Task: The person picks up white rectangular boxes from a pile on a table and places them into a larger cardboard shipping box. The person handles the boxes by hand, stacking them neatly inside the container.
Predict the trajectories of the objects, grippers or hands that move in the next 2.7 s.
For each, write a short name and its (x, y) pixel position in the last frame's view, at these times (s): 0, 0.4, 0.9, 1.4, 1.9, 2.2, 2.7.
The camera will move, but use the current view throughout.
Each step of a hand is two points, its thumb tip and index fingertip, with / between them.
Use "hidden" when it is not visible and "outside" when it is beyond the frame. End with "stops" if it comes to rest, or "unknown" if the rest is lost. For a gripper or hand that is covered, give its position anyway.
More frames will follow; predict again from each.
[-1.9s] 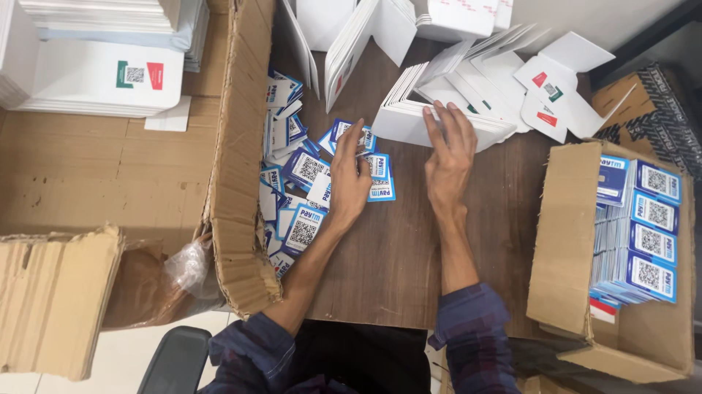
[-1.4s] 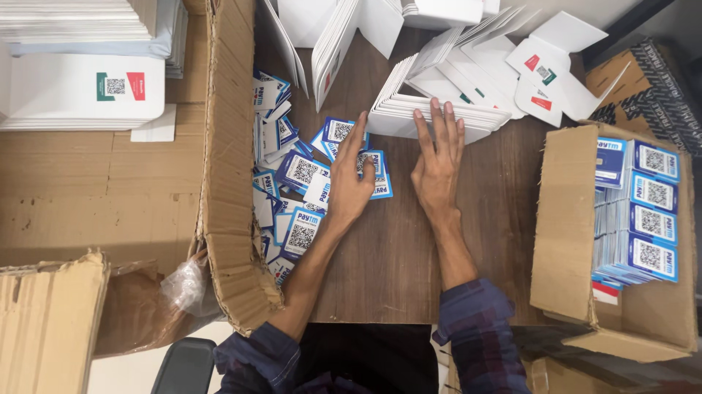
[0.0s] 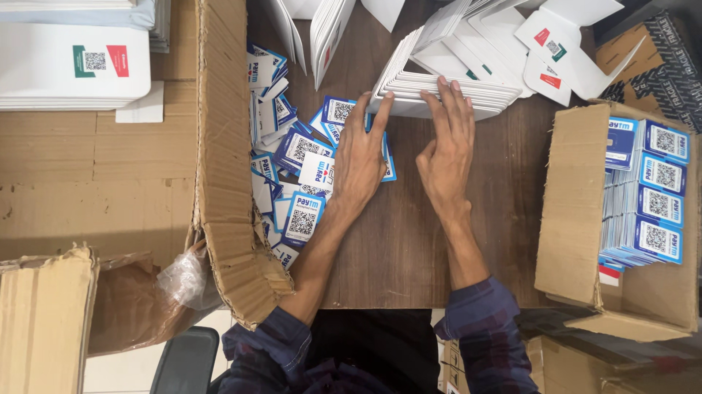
stack of white folded QR-code stands: (419, 106) (419, 106) (394, 105) (392, 105) (422, 170) (435, 186) (430, 201)
left hand: (375, 153)/(385, 94) (372, 150)/(380, 94) (374, 156)/(370, 103) (351, 146)/(376, 126) (374, 219)/(396, 168) (372, 218)/(385, 186) (369, 216)/(364, 164)
right hand: (443, 142)/(426, 90) (441, 137)/(422, 89) (441, 128)/(430, 62) (476, 153)/(472, 140) (441, 202)/(434, 183) (454, 213)/(452, 194) (455, 218)/(464, 211)

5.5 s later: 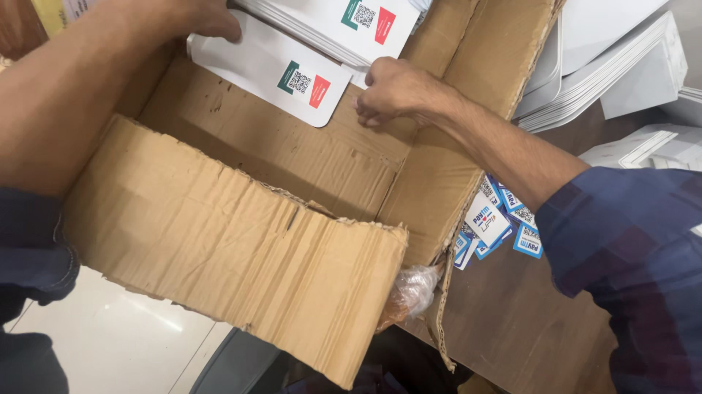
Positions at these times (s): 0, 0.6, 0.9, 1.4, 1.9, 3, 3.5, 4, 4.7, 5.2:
stack of white folded QR-code stands: (269, 71) (274, 65) (255, 52) (248, 50) stops
stack of white folded QR-code stands: hidden hidden hidden hidden hidden hidden hidden (633, 221) (596, 236) (594, 284)
left hand: (221, 20)/(205, 4) (180, 21)/(197, 10) (209, 54)/(207, 18) (488, 357)/(541, 332) (552, 341)/(564, 326) (536, 314)/(561, 312) (577, 272)/(589, 261) (659, 230)/(617, 247) (585, 225)/(585, 236) (581, 289)/(583, 293)
right hand: (362, 98)/(366, 103) (342, 83)/(341, 96) (348, 84)/(355, 71) (557, 238)/(587, 209) (634, 257)/(698, 232) (643, 251)/(692, 233) (662, 250)/(692, 239) (646, 269)/(659, 239) (691, 271)/(694, 237) (657, 328)/(656, 307)

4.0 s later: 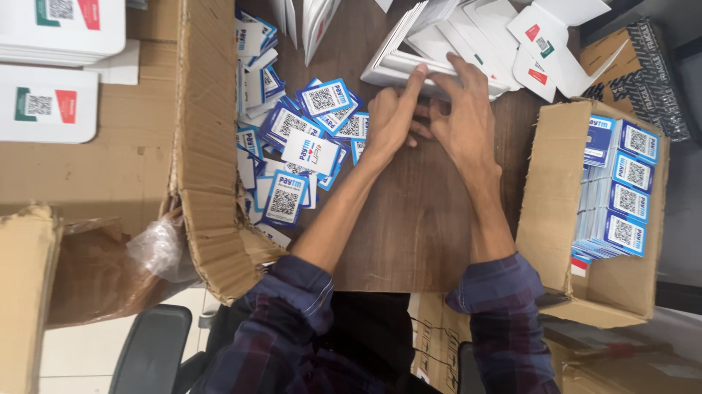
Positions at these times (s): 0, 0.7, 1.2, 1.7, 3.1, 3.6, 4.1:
stack of white folded QR-code stands: (408, 74) (393, 104) (395, 145) (412, 159) (310, 190) outside outside
left hand: (419, 70)/(420, 104) (375, 99)/(388, 109) (369, 154)/(386, 157) (350, 205)/(337, 127) (296, 297)/(84, 159) unknown
right hand: (440, 109)/(433, 78) (462, 90)/(452, 61) (458, 152)/(462, 136) (460, 179)/(476, 170) (412, 190)/(406, 141) (74, 76)/(57, 16) (42, 87)/(39, 65)

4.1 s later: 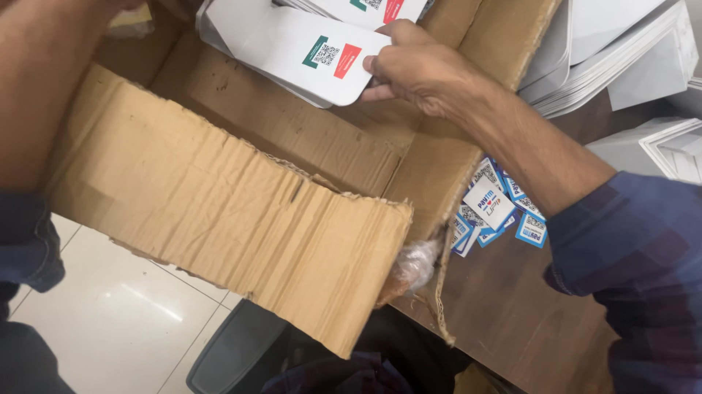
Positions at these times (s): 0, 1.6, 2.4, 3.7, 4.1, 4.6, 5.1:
stack of white folded QR-code stands: (296, 49) (293, 56) (347, 76) stops
stack of white folded QR-code stands: hidden hidden hidden (665, 201) (665, 201) (666, 212) (649, 206)
left hand: (230, 1)/outside (223, 20)/(218, 15) (357, 58)/(362, 38) (560, 242)/(580, 225) (569, 238)/(589, 220) (654, 205)/(622, 199) (626, 203)/(622, 195)
right hand: (367, 61)/(364, 39) (354, 96)/(371, 99) (419, 124)/(403, 86) (636, 248)/outside (619, 253)/(695, 224) (630, 257)/(679, 228) (619, 255)/(648, 221)

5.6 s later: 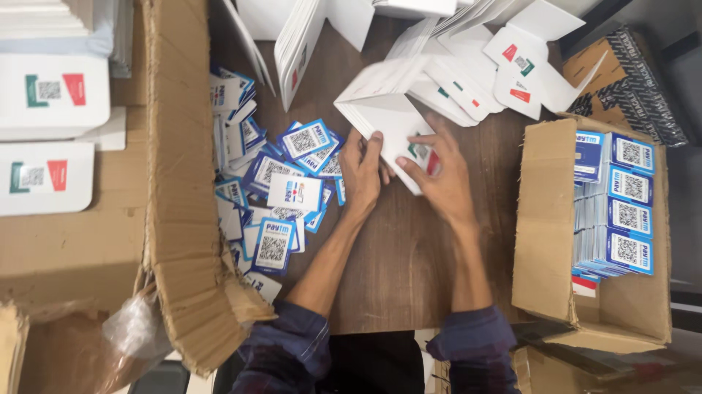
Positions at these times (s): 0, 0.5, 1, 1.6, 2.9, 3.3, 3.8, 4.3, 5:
stack of white folded QR-code stands: (393, 123) (379, 188) (359, 187) (355, 189) (365, 207) (371, 191) (401, 179) (400, 191) (424, 281)
thin stack of white folded QR-code stands: hidden hidden (403, 187) (428, 140) stops
left hand: (378, 135)/(384, 130) (353, 176)/(360, 175) (340, 176)/(348, 178) (323, 177)/(331, 189) (354, 185)/(350, 161) (350, 180)/(331, 155) (349, 215)/(346, 148) (349, 198)/(354, 145) (374, 358)/(319, 300)
right hand: (400, 161)/(416, 134) (398, 179)/(397, 175) (418, 178)/(412, 173) (409, 183)/(401, 173) (376, 222)/(379, 199) (403, 230)/(412, 207) (437, 211)/(448, 195) (436, 222)/(473, 199) (446, 251)/(492, 226)

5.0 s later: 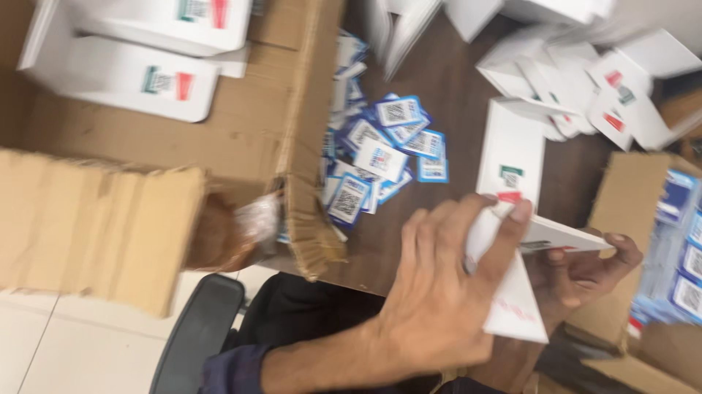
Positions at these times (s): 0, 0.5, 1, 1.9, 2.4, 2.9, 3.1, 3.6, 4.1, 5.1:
stack of white folded QR-code stands: (521, 257) (275, 73) (153, 62) (152, 85) (129, 80) (153, 82) stops
thin stack of white folded QR-code stands: (512, 151) (512, 151) (512, 151) (512, 151) (512, 151) (512, 151) (508, 162) (481, 139) (488, 134) (513, 121)
left hand: (491, 293)/(508, 205) (119, 29)/outside unknown
right hand: (541, 240)/(594, 228) (311, 117)/(319, 56) (172, 43)/(171, 17) (186, 79)/(191, 76) (172, 81)/(179, 86) (323, 103)/(312, 74) (454, 165)/(480, 143) (468, 183)/(520, 153) (484, 185)/(535, 136) (496, 171)/(527, 152)

